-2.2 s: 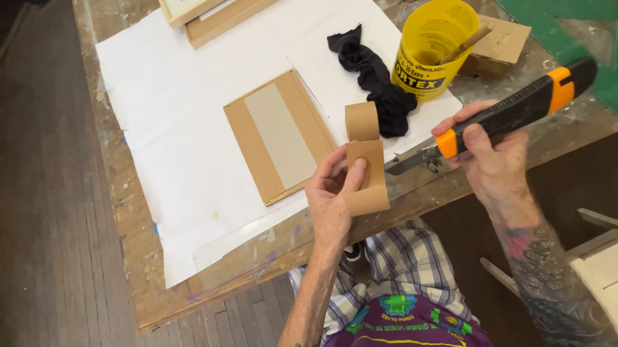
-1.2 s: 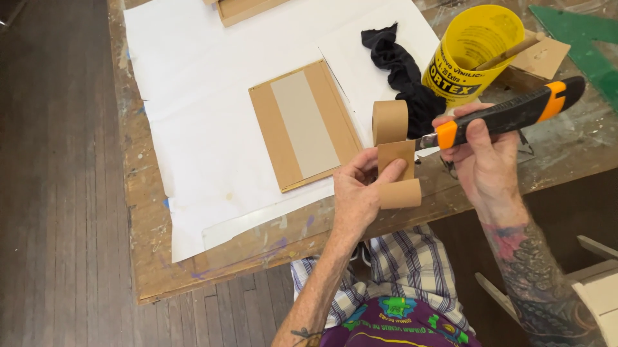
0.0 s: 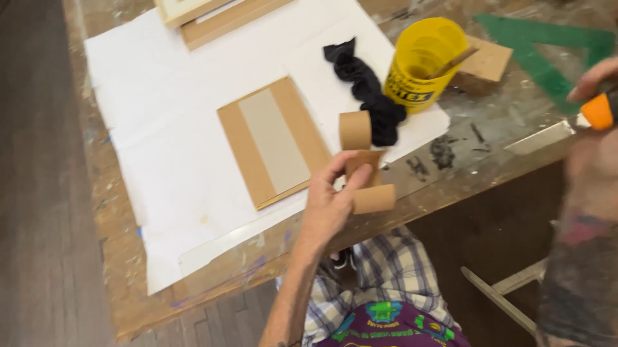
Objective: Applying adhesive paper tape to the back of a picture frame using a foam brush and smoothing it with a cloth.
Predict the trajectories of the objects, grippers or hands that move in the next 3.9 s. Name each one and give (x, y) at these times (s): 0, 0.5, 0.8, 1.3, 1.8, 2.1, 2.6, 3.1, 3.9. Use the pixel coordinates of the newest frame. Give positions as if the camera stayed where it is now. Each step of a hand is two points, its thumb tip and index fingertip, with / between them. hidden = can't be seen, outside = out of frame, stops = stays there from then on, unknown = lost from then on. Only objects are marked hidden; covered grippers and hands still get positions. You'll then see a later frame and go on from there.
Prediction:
black and orange utility knife: (594, 115) (543, 86) (527, 90) stops
strip of brown paper tape: (368, 183) (324, 92) (319, 155) (356, 216) (373, 260) (333, 243) (340, 273) (347, 270) (314, 210)
left hand: (367, 169)/(371, 157) (309, 77)/(312, 90) (316, 137)/(322, 120) (358, 250)/(350, 188) (335, 217)/(339, 209) (292, 234)/(287, 226) (339, 270)/(343, 257) (332, 245)/(330, 239) (285, 227)/(295, 210)
right hand: outside/(582, 90) (535, 106)/(555, 78) (557, 101)/(560, 78) (361, 202)/(356, 179) (353, 242)/(355, 229) (395, 259)/(393, 249) (357, 253)/(344, 238) (369, 275)/(368, 265) (371, 205)/(361, 201)

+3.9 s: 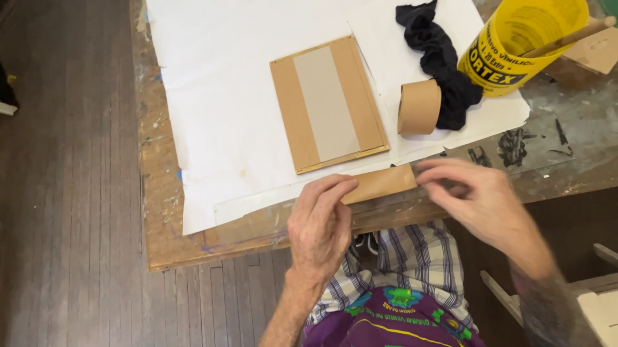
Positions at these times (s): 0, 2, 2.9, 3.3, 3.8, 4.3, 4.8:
strip of brown paper tape: (375, 185) (378, 176) (337, 195) (349, 194) (344, 193) (352, 189) (345, 193)
foam brush with wooden handle: (568, 40) outside (372, 187) (451, 170) (359, 191) (472, 163) (432, 166)
left hand: (336, 196)/(352, 181) (373, 144)/(369, 136) (324, 206)/(323, 197) (321, 204)/(319, 199) stops
right hand: (428, 191)/(416, 184) outside (385, 184)/(378, 183) (468, 159)/(456, 162) (372, 187)/(366, 186) (523, 151)/(499, 157) (449, 157)/(438, 159)

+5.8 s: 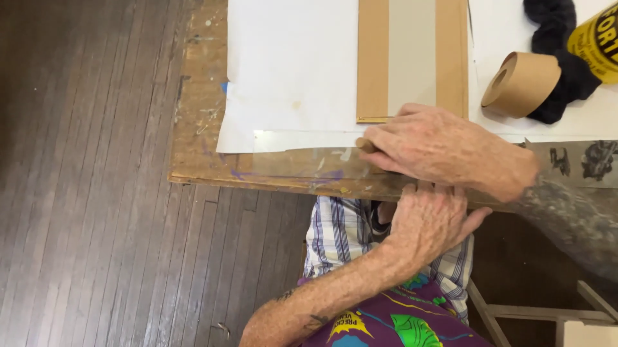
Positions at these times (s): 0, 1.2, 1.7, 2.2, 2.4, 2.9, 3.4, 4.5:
strip of brown paper tape: hidden (422, 159) (424, 177) (420, 177) (421, 171) (440, 158) (424, 133) (420, 107)
roll of brown paper tape: (520, 85) (520, 85) (520, 85) (514, 34) (521, 23) (527, 24) stops
foam brush with wooden handle: (367, 146) hidden outside outside outside outside hidden hidden
left hand: (487, 211)/(449, 192) (467, 199)/(455, 157) (420, 188)/(455, 170) (420, 188)/(446, 162) (418, 186)/(432, 144) (410, 177)/(430, 108) (394, 184)/(346, 94) (371, 102)/(367, 59)

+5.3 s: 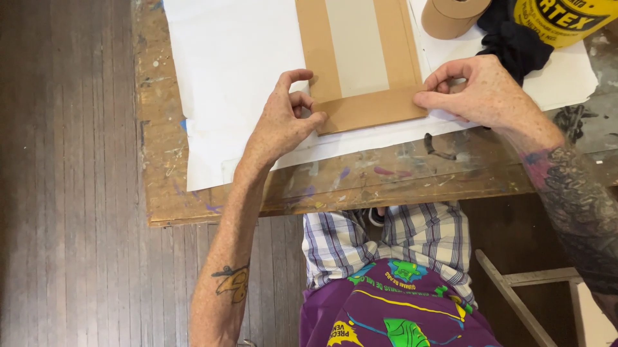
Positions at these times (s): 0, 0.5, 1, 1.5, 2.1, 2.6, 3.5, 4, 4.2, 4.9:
left hand: (319, 118)/(314, 78) (318, 120)/(314, 80) (318, 122)/(315, 81) (319, 125)/(315, 78) (324, 127)/(311, 83) (313, 140)/(313, 137) (322, 136)/(314, 140) (349, 147)/(342, 130) (350, 149)/(343, 129) (336, 145)/(327, 133)
right hand: (414, 98)/(427, 100) (414, 109)/(424, 102) (415, 111)/(426, 100) (414, 111)/(426, 98) (418, 113)/(433, 81) (432, 115)/(451, 100) (423, 116)/(442, 100) (381, 148)/(364, 135) (374, 151)/(357, 137) (405, 150)/(398, 124)

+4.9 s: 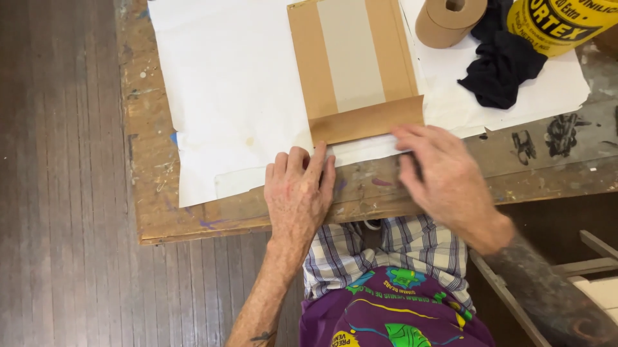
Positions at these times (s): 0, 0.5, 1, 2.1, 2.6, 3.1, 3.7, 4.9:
black cloth: (500, 60) (500, 60) (500, 60) (500, 60) (532, 67) (517, 217) (328, 149) (308, 146)
left hand: (331, 156)/(321, 145) (336, 149)/(316, 134) (346, 171)/(340, 136) (391, 281)/(385, 239) (411, 253)/(407, 206) (505, 235)/(507, 185) (304, 160)/(297, 128) (301, 151)/(300, 118)
right hand: (401, 161)/(393, 135) (426, 146)/(421, 119) (483, 83)/(509, 37) (458, 251)/(436, 243) (592, 67)/(582, 51) (557, 168)/(532, 137) (350, 158)/(329, 138) (342, 163)/(312, 140)

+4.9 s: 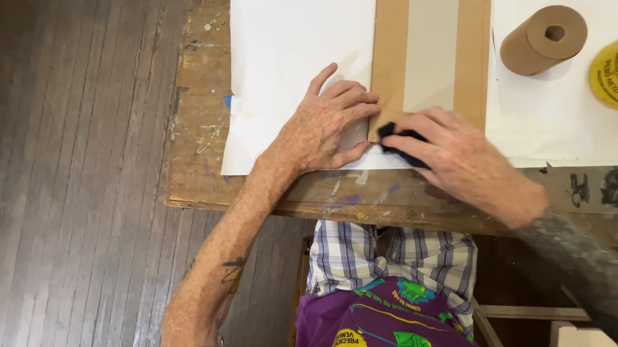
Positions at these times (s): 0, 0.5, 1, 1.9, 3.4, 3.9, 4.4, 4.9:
black cloth: (403, 143) (452, 141) (574, 142) (522, 133) (480, 121) (432, 120) (381, 123) (379, 107)
left hand: (371, 145)/(378, 112) (370, 144)/(380, 112) (367, 145)/(386, 110) (480, 201)/(468, 145) (500, 223)/(454, 155) (504, 230)/(452, 162) (500, 231)/(456, 154) (500, 234)/(455, 152)
right hand: (407, 166)/(385, 137) (445, 170)/(428, 137) (524, 162)/(518, 135) (496, 163)/(486, 132) (485, 153)/(448, 137) (460, 144)/(423, 139) (413, 142)/(383, 133) (419, 127)/(382, 124)

